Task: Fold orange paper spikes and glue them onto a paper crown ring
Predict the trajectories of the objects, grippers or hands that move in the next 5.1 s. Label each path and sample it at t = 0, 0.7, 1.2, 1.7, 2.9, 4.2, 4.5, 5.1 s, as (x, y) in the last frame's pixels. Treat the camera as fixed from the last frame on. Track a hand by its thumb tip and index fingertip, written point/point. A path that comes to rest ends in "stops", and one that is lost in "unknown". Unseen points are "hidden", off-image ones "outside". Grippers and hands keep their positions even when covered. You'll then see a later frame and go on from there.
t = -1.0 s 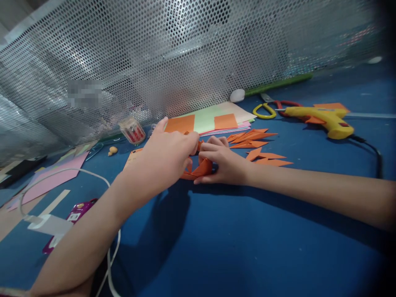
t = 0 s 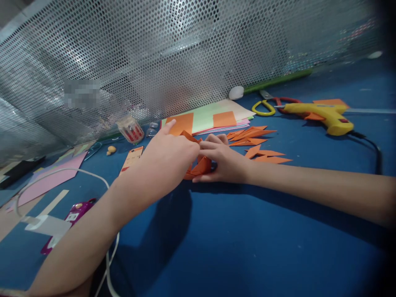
orange paper crown ring: (196, 161) (196, 162) (196, 164) (187, 154) (188, 153) stops
left hand: (177, 161)/(181, 172) (184, 158)/(180, 174) (184, 156)/(193, 155) (173, 172)/(176, 165) (185, 172)/(186, 177) (187, 177)/(192, 178) (188, 179)/(191, 174) (191, 177)/(194, 176)
right hand: (189, 181)/(192, 165) (189, 181)/(193, 165) (190, 180)/(199, 167) (194, 171)/(194, 155) (194, 173)/(196, 171) (200, 179)/(202, 177) (201, 178)/(204, 175) (200, 173)/(203, 161)

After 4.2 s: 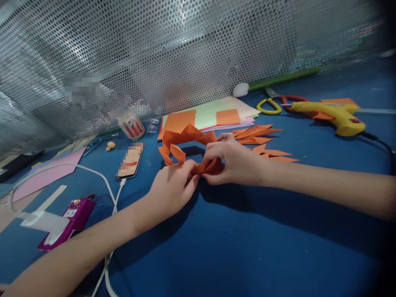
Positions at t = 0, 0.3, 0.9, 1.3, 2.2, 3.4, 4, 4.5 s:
orange paper crown ring: (192, 149) (191, 150) (193, 151) (201, 159) (197, 157) (194, 155) stops
left hand: (190, 175)/(194, 176) (190, 177)/(193, 172) (193, 175)/(196, 174) (196, 183)/(192, 187) (196, 178)/(200, 182) (204, 189)/(205, 189) (203, 190)/(198, 186) (203, 189)/(197, 187)
right hand: (203, 177)/(205, 175) (204, 176)/(207, 174) (204, 171)/(207, 159) (242, 110)/(241, 113) (241, 144)/(238, 139) (212, 170)/(215, 175) (218, 180)/(208, 185) (211, 177)/(211, 182)

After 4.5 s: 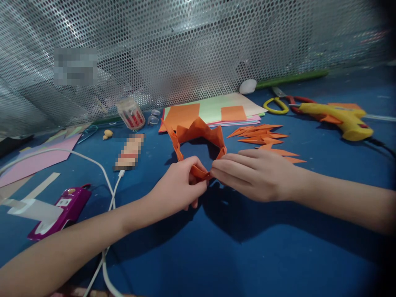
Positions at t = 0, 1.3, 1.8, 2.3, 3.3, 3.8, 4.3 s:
left hand: (209, 184)/(203, 182) (202, 168)/(206, 168) (200, 164)/(204, 166) (209, 173)/(204, 180) (214, 177)/(207, 182) (215, 179)/(210, 182) (210, 178)/(215, 177)
right hand: (221, 172)/(218, 178) (307, 126)/(356, 122) (246, 152)/(243, 154) (237, 165)/(228, 167) (237, 166)/(236, 176) (281, 119)/(280, 124) (315, 91)/(324, 110)

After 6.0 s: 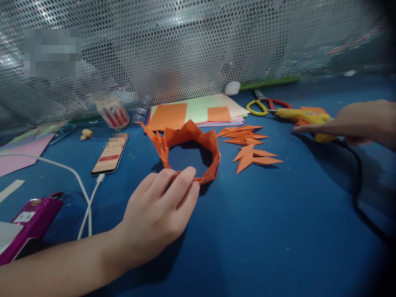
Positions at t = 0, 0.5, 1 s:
yellow hot glue gun: (311, 120) (297, 98) (249, 135)
left hand: (188, 183)/(194, 185) (179, 179)/(191, 172) (185, 178)/(186, 186)

